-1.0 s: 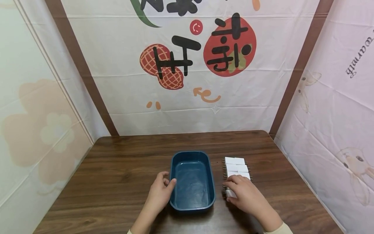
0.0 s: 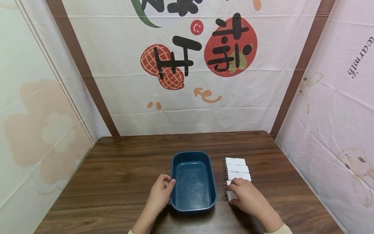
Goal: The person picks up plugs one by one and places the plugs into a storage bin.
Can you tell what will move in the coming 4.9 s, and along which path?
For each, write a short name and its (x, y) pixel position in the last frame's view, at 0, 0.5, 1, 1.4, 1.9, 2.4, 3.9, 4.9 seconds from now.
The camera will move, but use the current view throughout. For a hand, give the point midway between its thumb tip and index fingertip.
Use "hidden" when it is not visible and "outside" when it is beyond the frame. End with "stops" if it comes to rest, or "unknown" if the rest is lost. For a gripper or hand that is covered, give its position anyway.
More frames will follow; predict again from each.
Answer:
white charger plug: (233, 196) (233, 197) (232, 197) (233, 194) (232, 189) (227, 186) (199, 184) (192, 186)
right hand: (220, 195) (222, 196) (222, 197) (222, 194) (222, 189) (216, 185) (188, 185) (180, 188)

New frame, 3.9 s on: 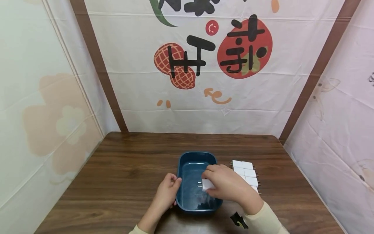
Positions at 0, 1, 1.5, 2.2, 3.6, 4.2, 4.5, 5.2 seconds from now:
white charger plug: (208, 185) (201, 186) (197, 190) (192, 195) (189, 202) stops
right hand: (197, 185) (189, 187) (185, 191) (180, 196) (179, 203) (179, 203) (178, 202) (180, 199)

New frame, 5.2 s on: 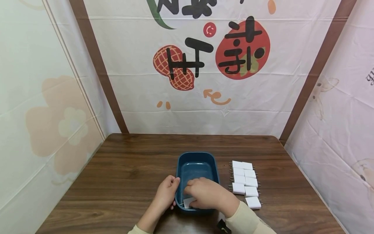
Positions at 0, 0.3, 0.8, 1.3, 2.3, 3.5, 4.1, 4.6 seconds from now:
right hand: (179, 200) (183, 196) (194, 186) (208, 179) (228, 187) (230, 189) (230, 189) (230, 186)

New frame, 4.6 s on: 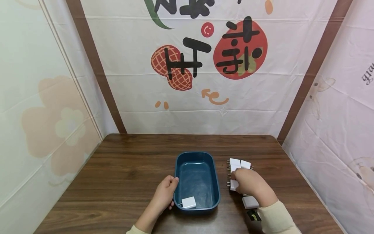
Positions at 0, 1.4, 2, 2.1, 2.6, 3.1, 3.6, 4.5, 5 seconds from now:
white charger plug: (235, 185) (216, 174) (211, 176) (209, 177) (203, 178) (196, 182) (192, 186) (188, 189) (188, 191)
right hand: (228, 185) (207, 174) (201, 176) (200, 177) (193, 178) (187, 181) (182, 185) (179, 188) (178, 190)

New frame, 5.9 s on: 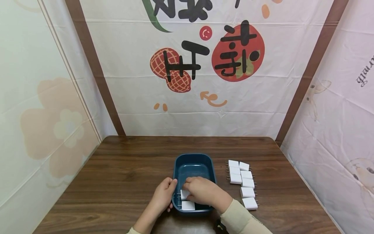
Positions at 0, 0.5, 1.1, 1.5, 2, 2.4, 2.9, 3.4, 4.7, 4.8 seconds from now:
right hand: (177, 194) (178, 194) (183, 187) (193, 179) (208, 171) (217, 171) (222, 170) (226, 176) (226, 178) (226, 179)

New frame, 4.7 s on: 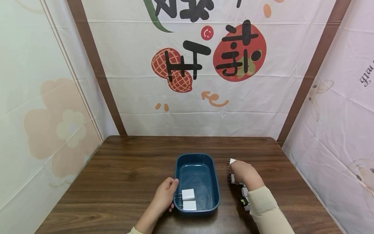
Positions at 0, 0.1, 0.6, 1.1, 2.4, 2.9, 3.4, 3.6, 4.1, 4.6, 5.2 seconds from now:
white charger plug: (235, 179) (235, 179) (235, 179) (234, 179) (229, 174) (227, 173) (224, 171) (224, 170) (219, 170) (213, 170) (206, 170)
right hand: (227, 179) (227, 179) (228, 180) (227, 180) (220, 175) (219, 173) (216, 172) (214, 171) (209, 170) (203, 169) (196, 169)

